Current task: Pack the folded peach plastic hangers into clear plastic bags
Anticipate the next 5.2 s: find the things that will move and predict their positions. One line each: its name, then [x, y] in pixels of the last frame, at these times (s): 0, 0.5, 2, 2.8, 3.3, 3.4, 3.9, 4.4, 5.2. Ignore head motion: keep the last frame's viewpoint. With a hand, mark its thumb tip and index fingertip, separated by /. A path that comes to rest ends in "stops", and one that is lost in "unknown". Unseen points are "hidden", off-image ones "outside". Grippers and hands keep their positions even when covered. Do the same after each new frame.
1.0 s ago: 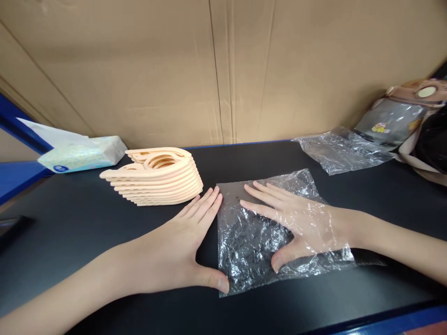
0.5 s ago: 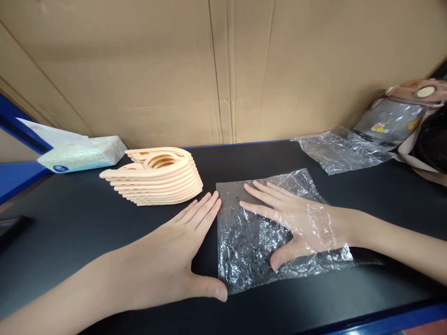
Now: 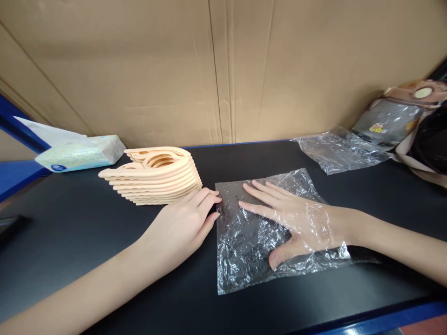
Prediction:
clear plastic bag: [278, 231] [277, 231] [272, 224] stops
folded peach plastic hanger: [151, 161] [151, 161] [151, 161] [150, 161] [154, 161] [161, 162] [247, 223] [251, 218] [261, 233]
left hand: [217, 211]/[221, 201] [222, 247]/[222, 196] [216, 273]/[216, 199] [150, 171]/[150, 143] [150, 177]/[146, 145] [159, 182]/[151, 142] [240, 249]/[228, 193] [231, 235]/[227, 188] [243, 251]/[241, 208]
right hand: [273, 269]/[241, 202] [274, 267]/[241, 202] [314, 241]/[286, 198] [297, 183]/[286, 180] [297, 180]/[288, 177] [295, 182]/[286, 179] [278, 221]/[293, 233] [280, 215]/[292, 227] [275, 257]/[255, 219]

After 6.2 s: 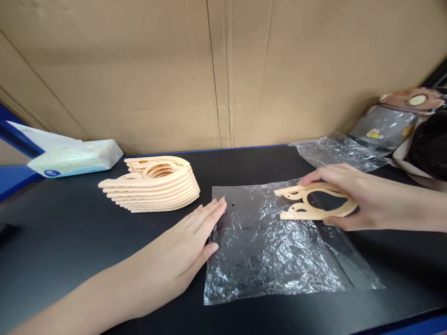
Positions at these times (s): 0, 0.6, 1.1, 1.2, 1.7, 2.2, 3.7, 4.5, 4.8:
clear plastic bag: [275, 241] [273, 240] [273, 241] [273, 240] [268, 243] [266, 243] [263, 239] stops
folded peach plastic hanger: [318, 202] [288, 208] [257, 208] [256, 207] [249, 209] [244, 209] [238, 209] stops
left hand: [211, 246]/[231, 206] [213, 247]/[231, 208] [213, 244]/[240, 222] [213, 245]/[240, 222] [210, 245]/[242, 220] [222, 252]/[246, 223] [218, 240]/[234, 229] [217, 229]/[221, 222] [220, 234]/[226, 227]
right hand: [324, 215]/[303, 190] [311, 222]/[298, 190] [282, 215]/[273, 188] [283, 211]/[274, 185] [279, 212]/[266, 183] [275, 212]/[266, 186] [282, 216]/[267, 197] [264, 219]/[254, 183] [263, 217]/[255, 183]

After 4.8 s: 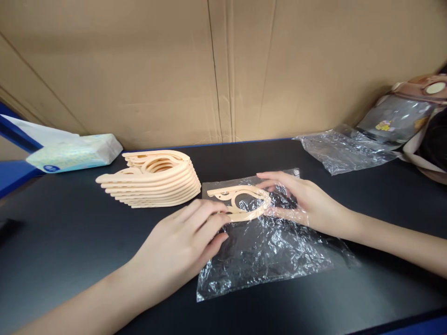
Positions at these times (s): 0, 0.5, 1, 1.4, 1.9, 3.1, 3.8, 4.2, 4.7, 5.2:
folded peach plastic hanger: [149, 165] [149, 165] [149, 165] [149, 165] [149, 165] [149, 166] [247, 236] [254, 224] [263, 247] [279, 237]
left hand: [222, 230]/[228, 223] [221, 241]/[233, 233] [224, 244]/[235, 236] [223, 244]/[237, 236] [221, 244]/[236, 237] [155, 181]/[148, 152] [250, 273]/[232, 200] [236, 253]/[226, 192] [249, 273]/[237, 215] [251, 276]/[244, 210]
right hand: [267, 212]/[258, 177] [266, 209]/[260, 180] [266, 209]/[261, 181] [263, 208]/[258, 181] [265, 208]/[259, 179] [292, 182]/[284, 165] [276, 238]/[291, 248] [281, 228]/[296, 234] [278, 287]/[258, 218] [287, 252]/[263, 214]

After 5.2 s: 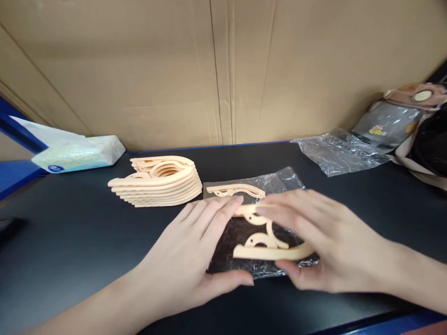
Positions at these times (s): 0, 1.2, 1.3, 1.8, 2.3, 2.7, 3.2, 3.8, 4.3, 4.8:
folded peach plastic hanger: [276, 233] [312, 197] [310, 199] [290, 224] [263, 235] [250, 240] [244, 240] stops
left hand: [249, 270]/[243, 208] [229, 258]/[245, 218] [231, 275]/[244, 213] [229, 275]/[239, 207] [223, 279]/[232, 202] [224, 272]/[231, 200] [222, 272]/[229, 198] [217, 261]/[219, 193] [217, 267]/[217, 194] [218, 265]/[219, 194]
right hand: [283, 248]/[261, 211] [315, 206]/[293, 181] [315, 210]/[292, 183] [307, 241]/[274, 199] [295, 252]/[263, 197] [288, 245]/[260, 199] [282, 246]/[257, 200] [284, 241]/[259, 196] stops

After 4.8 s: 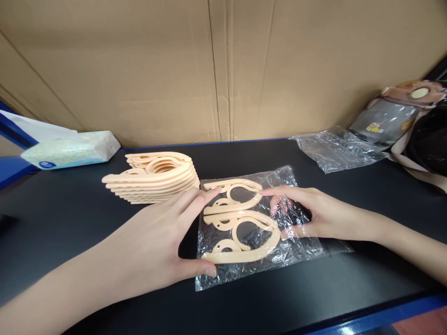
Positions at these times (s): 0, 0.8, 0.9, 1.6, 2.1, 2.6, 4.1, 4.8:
folded peach plastic hanger: [152, 167] [152, 167] [152, 167] [151, 168] [215, 205] [256, 237] [259, 232] [268, 220]
left hand: [216, 261]/[217, 191] [160, 172]/[149, 132] [158, 173]/[150, 144] [161, 174]/[152, 153] [215, 226]/[202, 176] [243, 262]/[237, 198] [231, 250]/[238, 199] [237, 250]/[237, 186]
right hand: [281, 236]/[256, 194] [298, 190]/[274, 172] [298, 189]/[276, 171] [297, 189]/[274, 173] [288, 206]/[272, 193] [279, 229]/[287, 235] [286, 230]/[289, 239] [283, 241]/[269, 183]

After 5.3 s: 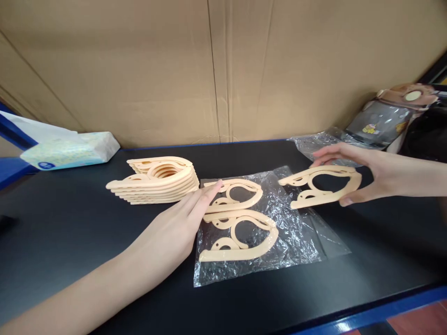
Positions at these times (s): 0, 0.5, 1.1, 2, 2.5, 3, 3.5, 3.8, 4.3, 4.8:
folded peach plastic hanger: [321, 186] [264, 195] [245, 194] [232, 192] [235, 195] stops
left hand: [191, 217]/[221, 183] [194, 216]/[219, 184] [194, 211]/[203, 208] [196, 212]/[201, 208] [195, 214]/[198, 218] [198, 214]/[197, 218] [200, 208]/[197, 219] [201, 209]/[195, 221] [199, 208]/[188, 223] [168, 199]/[168, 149]
right hand: [331, 193]/[314, 159] [277, 214]/[269, 170] [267, 208]/[258, 165] [254, 201]/[242, 164] [259, 200]/[249, 171] [259, 199]/[249, 172] [259, 203]/[250, 174] [258, 201]/[251, 173] [263, 202]/[253, 169] [282, 185]/[270, 164]

